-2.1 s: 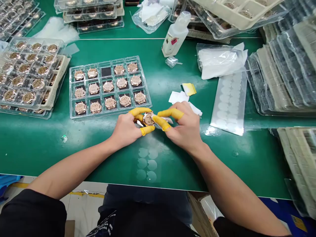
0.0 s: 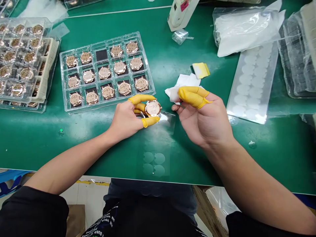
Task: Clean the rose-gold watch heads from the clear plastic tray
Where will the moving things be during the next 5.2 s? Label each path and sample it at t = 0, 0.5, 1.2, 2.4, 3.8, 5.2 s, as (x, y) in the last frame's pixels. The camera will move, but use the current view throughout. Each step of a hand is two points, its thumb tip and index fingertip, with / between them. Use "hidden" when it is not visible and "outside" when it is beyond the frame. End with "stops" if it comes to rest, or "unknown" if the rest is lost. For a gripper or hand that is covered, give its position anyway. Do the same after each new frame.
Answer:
right hand: (177, 94)/(181, 91) (172, 98)/(177, 93) (173, 98)/(174, 96) (156, 108)/(158, 105) (163, 100)/(167, 98) (165, 94)/(160, 104)

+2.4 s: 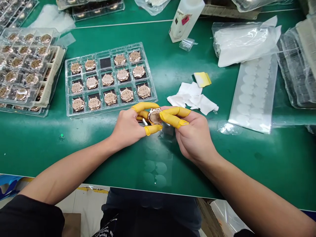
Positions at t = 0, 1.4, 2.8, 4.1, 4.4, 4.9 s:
rose-gold watch head: (155, 117) (156, 116) (156, 117) hidden hidden (101, 60)
rose-gold watch head: (90, 65) (90, 65) (90, 65) (89, 69) (80, 59) (152, 118)
left hand: (161, 128)/(160, 109) (160, 129)/(160, 108) (161, 129)/(161, 108) (156, 129)/(153, 126) (158, 127)/(158, 117) (161, 131)/(158, 110)
right hand: (159, 116)/(160, 112) (166, 109)/(169, 106) (168, 102)/(162, 111) (92, 74)/(92, 67) (88, 66)/(93, 57) (149, 120)/(159, 105)

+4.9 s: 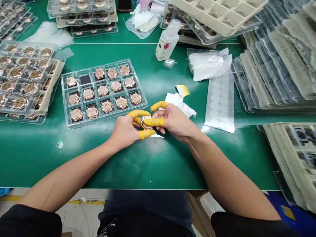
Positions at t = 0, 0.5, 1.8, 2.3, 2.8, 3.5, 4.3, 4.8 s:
rose-gold watch head: (147, 122) (147, 120) (145, 116) (150, 121) (152, 124) (145, 117) stops
small white wipe: hidden (167, 104) (158, 104) stops
left hand: (154, 134)/(150, 116) (151, 132)/(150, 114) (152, 127)/(146, 108) (151, 131)/(150, 114) (155, 135)/(154, 117) (149, 127)/(150, 110) stops
right hand: (144, 124)/(151, 111) (165, 105)/(165, 104) (155, 118)/(151, 106) (155, 119)/(154, 119) (157, 110)/(157, 112) (151, 115)/(151, 116) stops

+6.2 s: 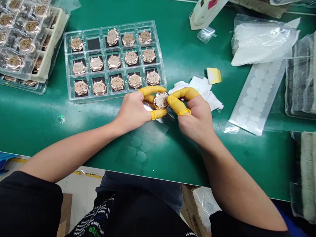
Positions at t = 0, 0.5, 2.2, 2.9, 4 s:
yellow and white pad: (214, 76) (214, 76) (230, 75) (177, 100) (207, 99)
right hand: (168, 98)/(168, 101) (168, 98)/(168, 101) (211, 80)/(226, 82) (171, 100)/(175, 104) (192, 103)/(207, 96)

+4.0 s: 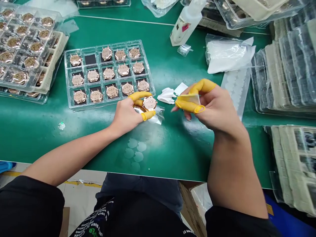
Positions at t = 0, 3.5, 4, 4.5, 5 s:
rose-gold watch head: (150, 103) (89, 59) stops
rose-gold watch head: (76, 60) (66, 43) (152, 106) (149, 101) (150, 105)
small white wipe: (167, 95) (167, 95) (167, 95) (167, 95) (154, 104)
yellow and white pad: (188, 103) hidden hidden (180, 116) (180, 116)
left hand: (152, 114)/(152, 96) (149, 115)/(151, 112) (155, 119)/(151, 99) (154, 114)/(147, 94) (154, 116)/(150, 98)
right hand: (175, 106)/(187, 100) (79, 57)/(80, 45) (158, 104)/(162, 96) (165, 98)/(160, 96) (153, 105)/(151, 106)

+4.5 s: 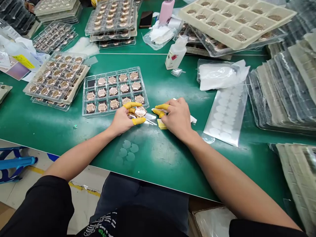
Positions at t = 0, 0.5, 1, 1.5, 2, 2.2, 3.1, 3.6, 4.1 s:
rose-gold watch head: (140, 112) (142, 115) (142, 115) (143, 115) (144, 120) (144, 119) stops
small white wipe: (151, 117) (145, 114) (151, 118) (151, 108) (163, 105) stops
left hand: (146, 122)/(142, 107) (146, 124)/(145, 110) (146, 125)/(146, 110) (147, 125)/(146, 111) (149, 131)/(146, 114) (148, 131)/(146, 113) (147, 127)/(147, 113) stops
right hand: (159, 111)/(155, 108) (145, 115)/(143, 116) (145, 115)/(145, 115) (151, 109)/(150, 107) (152, 119)/(155, 110) (155, 119)/(158, 117) (143, 115)/(145, 116) (143, 116)/(146, 116) (165, 123)/(164, 116)

